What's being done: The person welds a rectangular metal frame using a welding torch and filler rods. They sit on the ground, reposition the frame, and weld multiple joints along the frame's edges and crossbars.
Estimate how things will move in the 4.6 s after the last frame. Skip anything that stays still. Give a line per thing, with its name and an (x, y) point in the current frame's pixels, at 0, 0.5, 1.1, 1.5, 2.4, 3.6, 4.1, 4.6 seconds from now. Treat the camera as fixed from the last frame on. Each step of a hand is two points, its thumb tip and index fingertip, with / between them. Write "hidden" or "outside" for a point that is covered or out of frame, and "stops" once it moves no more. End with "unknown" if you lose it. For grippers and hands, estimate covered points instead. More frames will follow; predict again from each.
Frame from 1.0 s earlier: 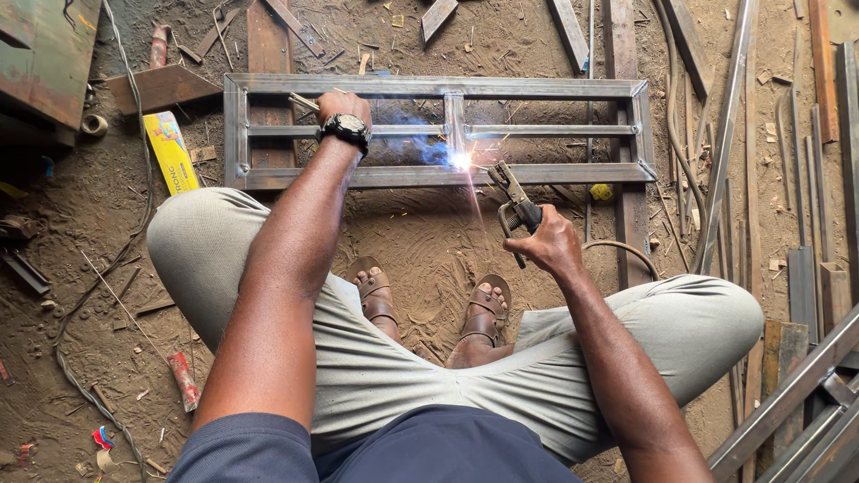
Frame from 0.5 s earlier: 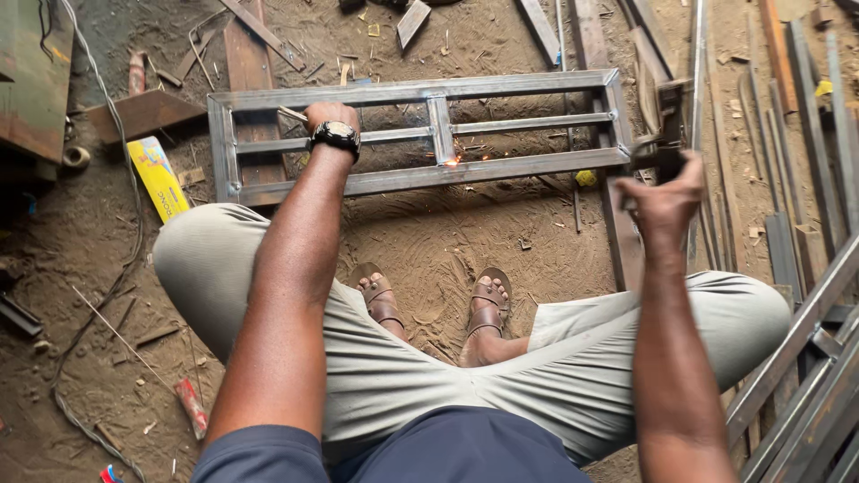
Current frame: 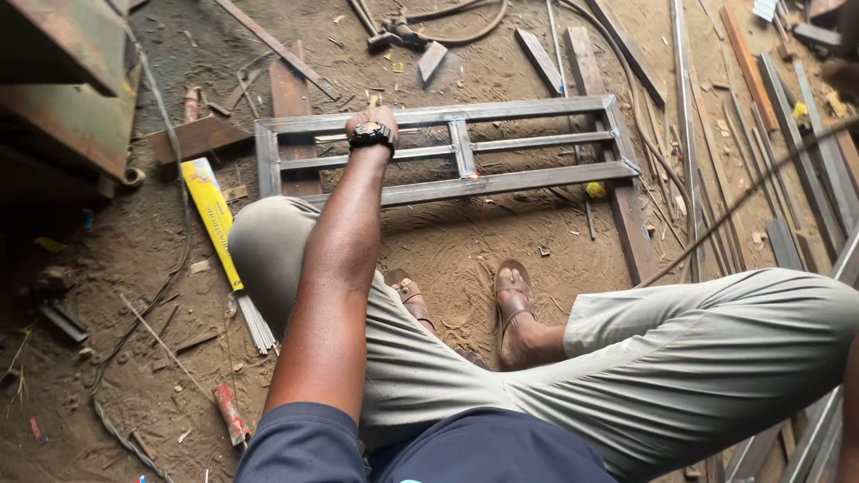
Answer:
welding electrode holder: (555, 111) (423, 71) (311, 105) (299, 113) stops
bunch of welding rods: (352, 137) (224, 104) (142, 250) (196, 253) (228, 246) stops
left hand: (385, 116)/(384, 120) (247, 80)/(249, 88) (164, 217)/(168, 225) (220, 226)/(220, 239) (245, 224)/(246, 230) stops

